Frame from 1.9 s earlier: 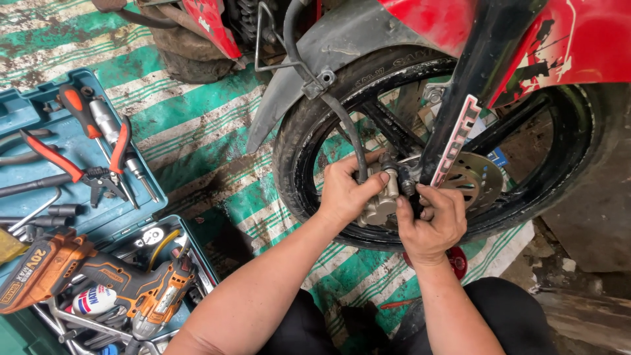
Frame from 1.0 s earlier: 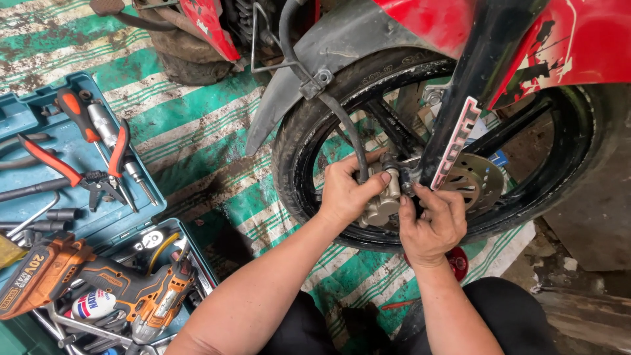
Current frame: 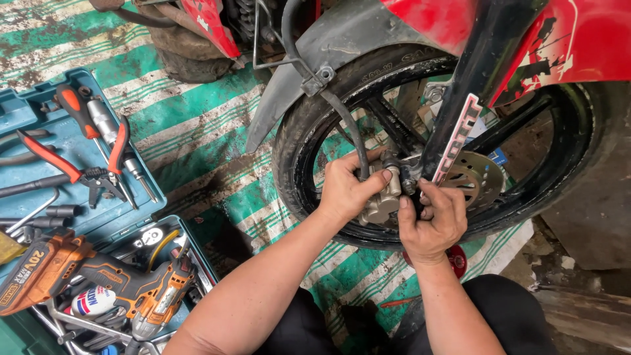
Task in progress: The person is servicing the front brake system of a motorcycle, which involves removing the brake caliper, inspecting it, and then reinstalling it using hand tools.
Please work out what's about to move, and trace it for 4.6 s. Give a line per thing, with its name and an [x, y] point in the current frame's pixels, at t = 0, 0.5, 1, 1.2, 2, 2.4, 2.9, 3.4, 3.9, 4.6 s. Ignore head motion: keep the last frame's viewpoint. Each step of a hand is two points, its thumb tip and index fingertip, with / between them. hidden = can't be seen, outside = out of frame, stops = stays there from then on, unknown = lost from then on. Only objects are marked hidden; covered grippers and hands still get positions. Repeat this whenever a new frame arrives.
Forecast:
silver brake caliper: [386, 192] [384, 191] [384, 192] [384, 191] [379, 192] [379, 191] [375, 186] [375, 182] [366, 177] [364, 174]
steel caliper mounting bolt: hidden hidden hidden hidden hidden hidden [433, 224] [396, 232] [405, 234] [410, 232]
left hand: [388, 180]/[383, 159] [387, 179]/[383, 158] [384, 178]/[381, 155] [384, 177]/[381, 154] [382, 180]/[379, 158] [382, 178]/[378, 155] [388, 183]/[374, 150] [397, 181]/[370, 146] [387, 175]/[357, 139] [384, 172]/[355, 138]
right hand: [405, 191]/[418, 179] [407, 189]/[414, 179] [408, 192]/[414, 182] [406, 192]/[417, 183] [407, 189]/[413, 180] [403, 188]/[413, 180] [429, 234]/[437, 210] [408, 246]/[400, 227] [416, 245]/[412, 228] [428, 239]/[417, 224]

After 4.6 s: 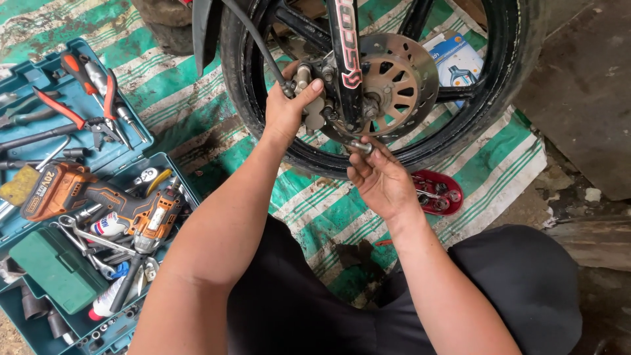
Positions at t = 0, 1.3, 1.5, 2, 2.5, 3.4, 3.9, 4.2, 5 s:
silver brake caliper: [310, 96] [314, 97] [316, 97] [314, 102] [313, 102] [308, 103] [310, 97] [309, 99] [283, 102]
steel caliper mounting bolt: [359, 147] [347, 128] [341, 125] [337, 125] [329, 130] [327, 128] [328, 128] stops
left hand: [319, 85]/[301, 65] [326, 86]/[302, 65] [326, 88]/[306, 66] [329, 92]/[306, 70] [323, 96]/[302, 68] [317, 92]/[296, 71] [316, 88]/[297, 67] [321, 88]/[301, 67] [291, 79]/[282, 71]
right hand: [378, 151]/[366, 138] [360, 138]/[360, 129] [349, 141]/[351, 129] [337, 128]/[346, 126] [334, 131]/[328, 135] [333, 124]/[330, 131] [335, 130]/[333, 135] [337, 130]/[336, 135] [331, 134]/[333, 127]

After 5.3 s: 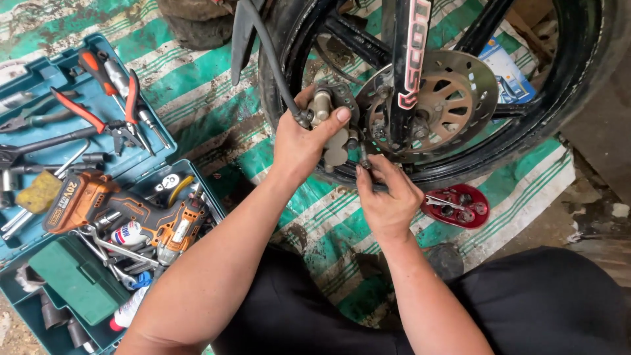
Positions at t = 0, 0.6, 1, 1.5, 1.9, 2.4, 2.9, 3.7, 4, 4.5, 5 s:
silver brake caliper: [332, 126] [342, 131] [344, 132] [341, 129] [342, 115] [351, 117] [352, 118] stops
steel caliper mounting bolt: [363, 156] [370, 154] [366, 155] [368, 153] [377, 151] [374, 150] [378, 145] [374, 145] [378, 145] stops
left hand: [350, 113]/[324, 88] [358, 129]/[331, 88] [364, 139]/[335, 92] [360, 132]/[330, 90] [362, 113]/[331, 82] [371, 119]/[343, 84] [366, 121]/[342, 85] [367, 117]/[341, 83] [367, 117]/[342, 84] stops
right hand: [363, 166]/[371, 159] [364, 160]/[377, 154] [362, 162]/[361, 164] [376, 157]/[359, 163] [380, 162]/[371, 165] [375, 160]/[368, 161] [377, 151]/[371, 156] [374, 143]/[378, 143] [371, 145]/[379, 144] [377, 148]/[384, 144] [379, 148]/[380, 142]

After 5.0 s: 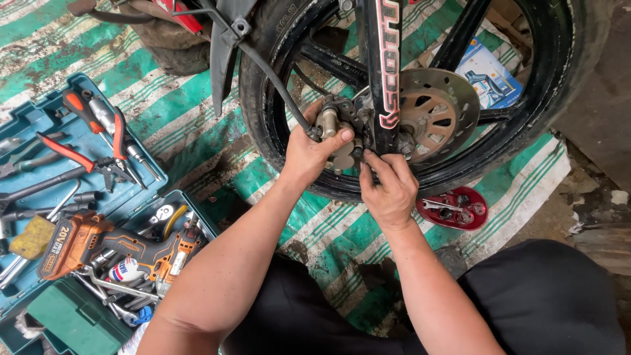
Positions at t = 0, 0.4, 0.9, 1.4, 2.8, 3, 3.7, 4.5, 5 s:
right hand: [364, 159]/[365, 154] [358, 164]/[370, 158] [357, 115]/[360, 101] [360, 115]/[358, 108] [352, 124]/[349, 119] [350, 125]/[350, 120] [347, 125]/[357, 116] [348, 128]/[357, 116] [355, 127]/[362, 116]

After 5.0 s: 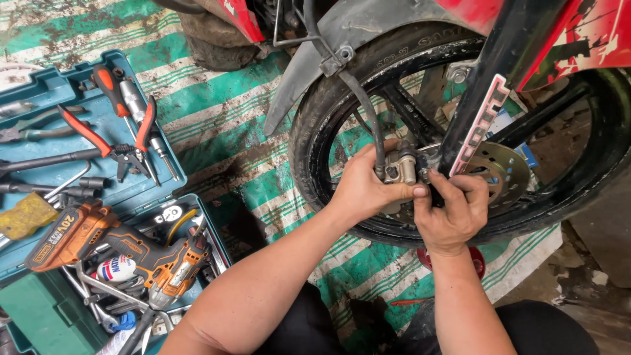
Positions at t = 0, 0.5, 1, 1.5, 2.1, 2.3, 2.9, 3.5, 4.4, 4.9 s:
left hand: [422, 194]/[398, 144] [424, 195]/[399, 145] [424, 195]/[397, 145] [423, 198]/[399, 146] [421, 197]/[398, 146] [423, 197]/[400, 146] [424, 198]/[400, 147] [424, 197]/[400, 145] [398, 162]/[388, 154] [397, 164]/[391, 159]
right hand: [421, 180]/[431, 171] [422, 175]/[427, 168] [421, 178]/[429, 169] [418, 179]/[433, 173] [421, 175]/[430, 172] [418, 177]/[425, 173] [420, 176]/[432, 172] [420, 176]/[431, 173] [434, 193]/[446, 176] [424, 185]/[426, 180]

